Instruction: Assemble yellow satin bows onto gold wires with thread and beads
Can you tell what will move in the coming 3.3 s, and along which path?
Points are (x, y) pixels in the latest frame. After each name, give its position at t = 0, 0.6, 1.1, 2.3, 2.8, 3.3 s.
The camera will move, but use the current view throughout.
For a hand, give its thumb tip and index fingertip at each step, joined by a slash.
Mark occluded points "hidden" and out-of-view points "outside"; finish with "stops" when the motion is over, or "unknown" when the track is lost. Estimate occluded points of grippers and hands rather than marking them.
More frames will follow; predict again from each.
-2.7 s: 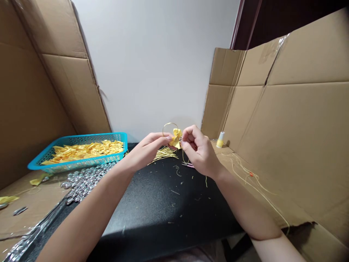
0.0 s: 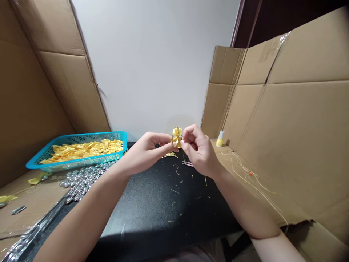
left hand: (179, 145)/(181, 153) (177, 142)/(178, 143) (178, 137)/(171, 141) (180, 138)/(178, 141) (179, 135)/(175, 134) (182, 141)/(180, 136)
right hand: (182, 144)/(185, 143) (183, 141)/(186, 140) (177, 144)/(183, 141) (182, 137)/(187, 139) (183, 135)/(184, 139) (181, 138)/(183, 140)

